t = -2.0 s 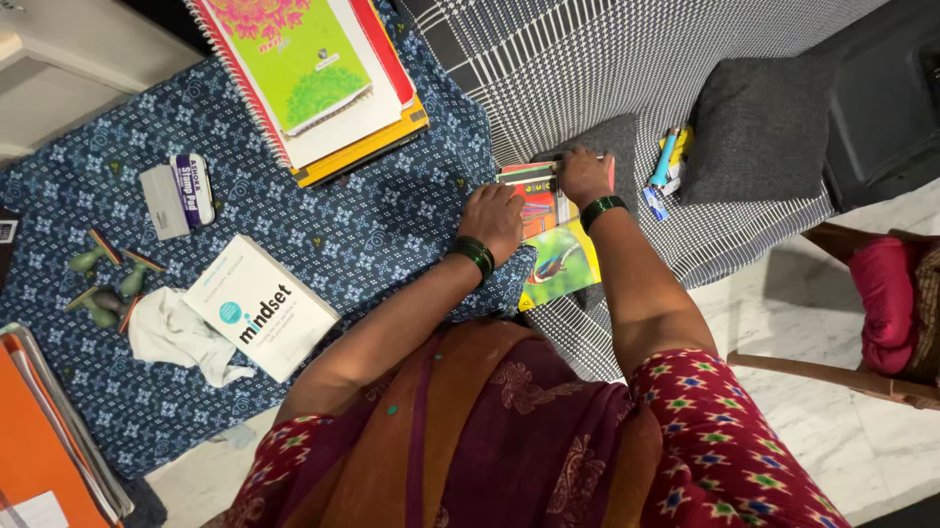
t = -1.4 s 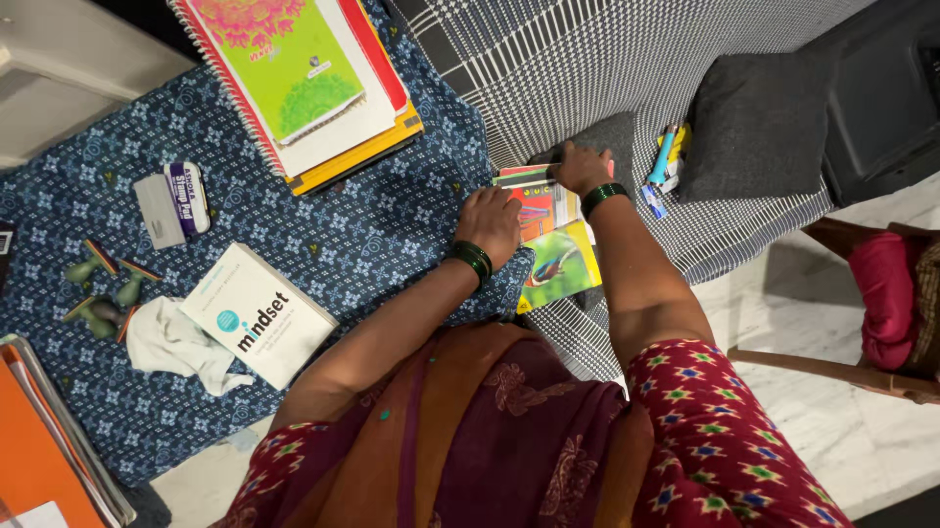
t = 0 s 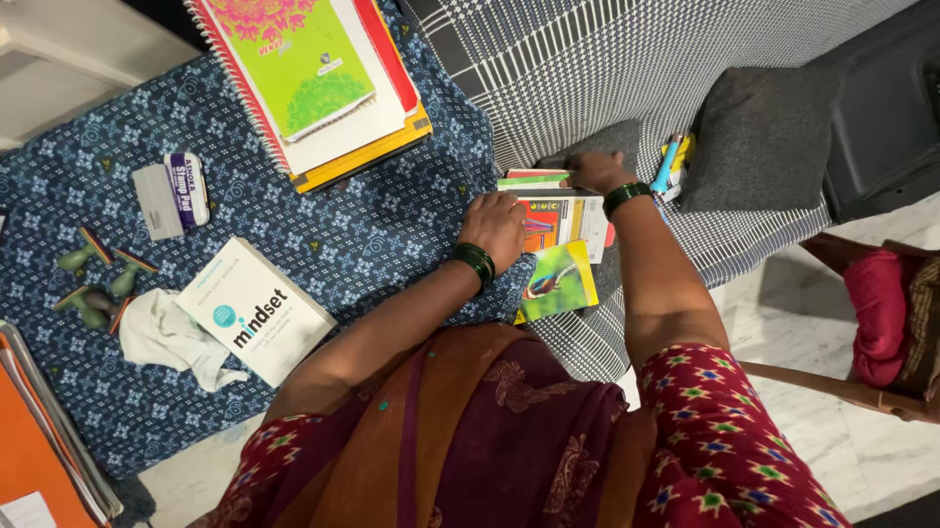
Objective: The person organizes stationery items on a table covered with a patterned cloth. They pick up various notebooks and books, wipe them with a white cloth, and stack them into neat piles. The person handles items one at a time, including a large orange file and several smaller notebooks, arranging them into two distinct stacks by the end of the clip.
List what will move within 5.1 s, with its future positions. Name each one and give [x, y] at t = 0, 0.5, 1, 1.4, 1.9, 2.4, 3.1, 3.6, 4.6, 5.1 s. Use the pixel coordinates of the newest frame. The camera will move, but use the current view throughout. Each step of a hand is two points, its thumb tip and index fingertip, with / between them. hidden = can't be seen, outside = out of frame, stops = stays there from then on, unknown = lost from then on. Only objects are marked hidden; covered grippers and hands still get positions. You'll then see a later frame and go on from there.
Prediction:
green-bordered book: [535, 183] [553, 179] [562, 156] [580, 133] [526, 159] [401, 204] [272, 209] [282, 203] [318, 224] [328, 231]
red book: [555, 175] [595, 171] [617, 150] [642, 167] [590, 231] [464, 268] [337, 268] [341, 255] [328, 235] [329, 240]
left hand: [518, 224]/[520, 216] [523, 225]/[521, 220] [523, 225]/[523, 216] [529, 216]/[524, 211] [511, 228]/[499, 199] [400, 266]/[400, 253] [273, 263]/[258, 246] [278, 260]/[261, 243] [330, 280]/[312, 275] [328, 281]/[292, 268]
right hand: [563, 185]/[567, 172] [587, 170]/[590, 154] [609, 149]/[621, 137] [657, 152]/[673, 132] [622, 191]/[617, 178] [482, 226]/[475, 215] [336, 224]/[336, 223] [345, 212]/[347, 197] [388, 244]/[390, 219] [381, 233]/[390, 219]

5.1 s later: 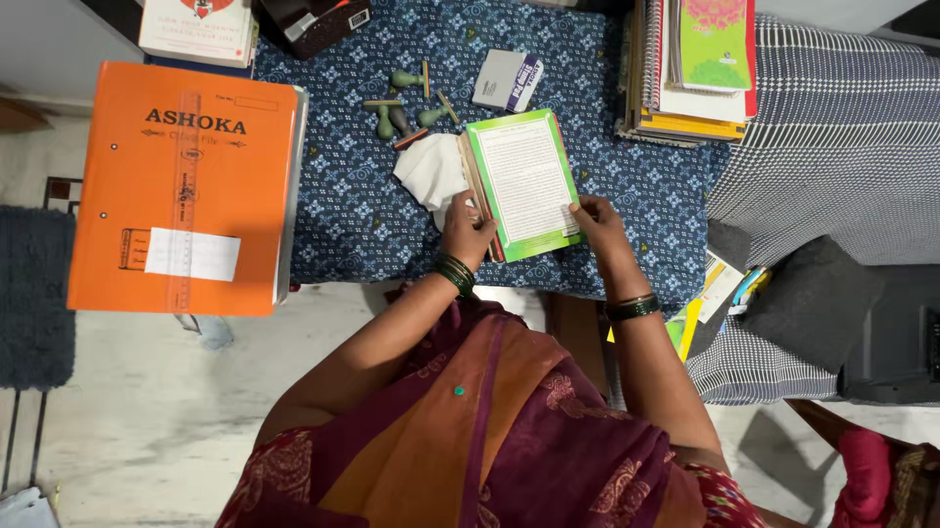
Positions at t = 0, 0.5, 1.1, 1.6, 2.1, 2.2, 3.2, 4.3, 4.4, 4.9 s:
green-bordered book: [526, 183] [527, 186] [503, 190] [452, 199] [408, 198] [408, 199] [432, 194] [483, 196] [482, 195] [465, 197]
red book: [521, 191] [525, 189] [542, 165] [497, 170] [452, 176] [452, 178] [482, 184] [534, 190] [533, 190] [519, 196]
white Mindset book: [509, 206] [509, 206] [509, 206] [509, 206] [509, 206] [509, 206] [557, 180] [563, 186] [566, 184] [560, 190]
left hand: [494, 223]/[473, 195] [496, 209]/[480, 195] [483, 210]/[473, 204] [430, 203]/[427, 198] [386, 204]/[383, 190] [386, 203]/[383, 190] [406, 200]/[399, 186] [458, 198]/[449, 183] [456, 196]/[447, 182] [440, 196]/[437, 185]
right hand: [574, 208]/[575, 204] [562, 203]/[569, 199] [536, 211]/[544, 194] [482, 223]/[485, 210] [443, 236]/[454, 215] [443, 238]/[454, 217] [560, 227]/[605, 202] [559, 225]/[574, 214] [560, 223]/[571, 214] [559, 223]/[564, 213]

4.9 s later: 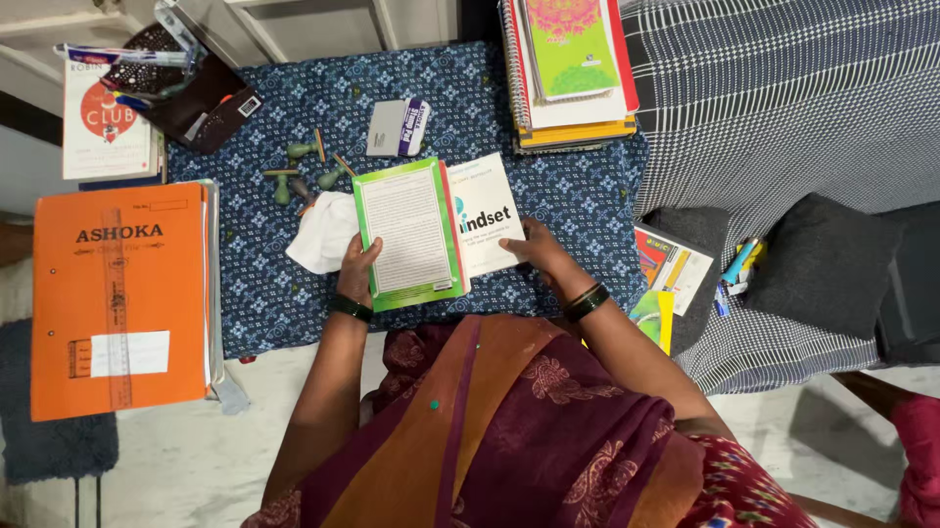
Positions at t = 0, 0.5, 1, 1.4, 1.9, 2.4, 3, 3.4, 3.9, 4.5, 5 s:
green-bordered book: [407, 235] [443, 229] [460, 235] [443, 232] [419, 228] [431, 227] [427, 222] [427, 216] [437, 206] [431, 196] [478, 161]
red book: [454, 224] [494, 225] [507, 218] [483, 224] [450, 214] [457, 217] [406, 223] stops
white Mindset book: [476, 217] [538, 219] [569, 219] [578, 216] stops
left hand: [380, 240]/[379, 228] [415, 233]/[418, 216] [431, 236]/[434, 222] [418, 235]/[410, 223] [398, 232]/[393, 222] [411, 240]/[387, 214] [403, 246]/[389, 223] [399, 245]/[384, 217] [394, 241]/[384, 218] [393, 235]/[383, 206] [439, 234]/[425, 188]
right hand: [502, 241]/[509, 229] [561, 250]/[561, 236] [592, 249]/[611, 236] [522, 263]/[524, 247] [472, 279]/[471, 252] [475, 268]/[484, 237] [475, 277]/[479, 233] [474, 270]/[481, 230] [466, 248]/[465, 237] [468, 240]/[468, 238] [511, 206]/[512, 207]

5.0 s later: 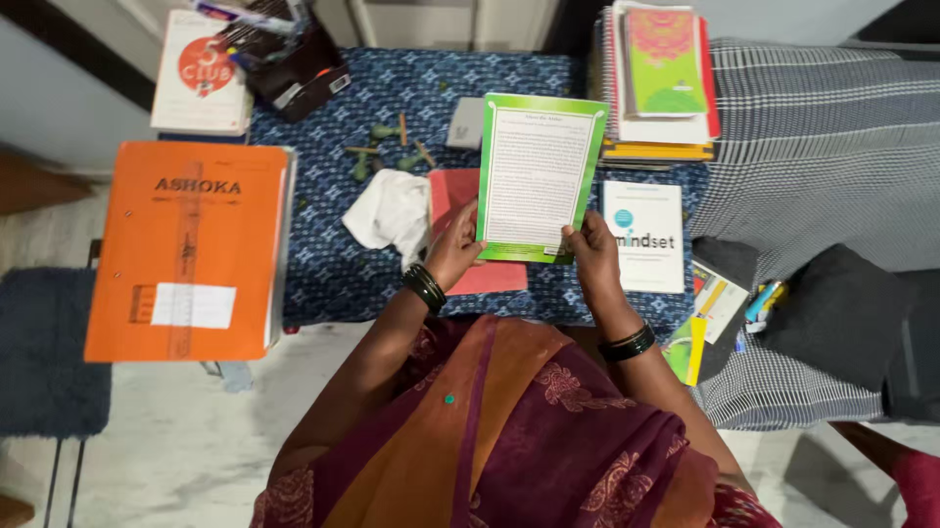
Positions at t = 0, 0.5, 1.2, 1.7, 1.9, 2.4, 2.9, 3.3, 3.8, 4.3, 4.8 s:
green-bordered book: [538, 177] [621, 127] [651, 75] [651, 74] [654, 74] [657, 69] [662, 85] stops
red book: [473, 232] [473, 232] [473, 232] [473, 232] [473, 232] [473, 232] [473, 232] [454, 230] [460, 232] [498, 247] [535, 260]
left hand: [486, 244]/[478, 197] [557, 200]/[547, 157] [599, 144]/[587, 104] [600, 135]/[590, 96] [602, 133]/[591, 96] [579, 131]/[570, 103] [451, 176]/[448, 159] [422, 213]/[415, 192] [430, 219]/[404, 202] [473, 235]/[457, 224] [505, 247]/[488, 237]
right hand: [565, 224]/[565, 225] [648, 185]/[662, 158] [694, 117]/[703, 94] [689, 112]/[695, 93] [688, 113]/[697, 94] [686, 116]/[695, 98] [634, 158]/[643, 132] [505, 235]/[501, 213] [495, 251]/[499, 224] [537, 258]/[539, 240] [602, 260]/[604, 251]

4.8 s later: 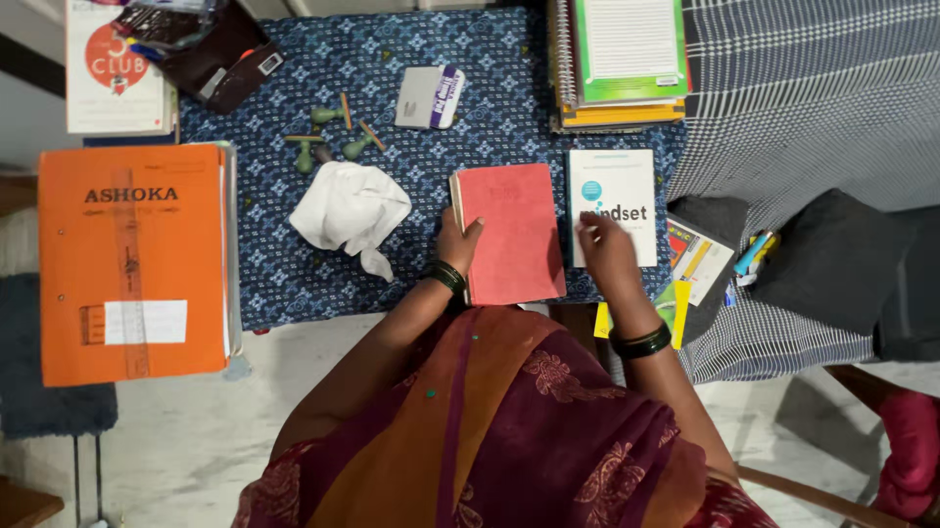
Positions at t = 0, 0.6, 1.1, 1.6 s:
white Mindset book: [613, 207] [607, 214] [594, 215] [615, 212]
left hand: [482, 220]/[464, 210] [540, 228]/[535, 197] [572, 248]/[546, 208] [577, 243]/[556, 211]
right hand: [581, 228]/[584, 218] [621, 220]/[638, 217] [626, 217]/[630, 215] [639, 216]/[629, 211]

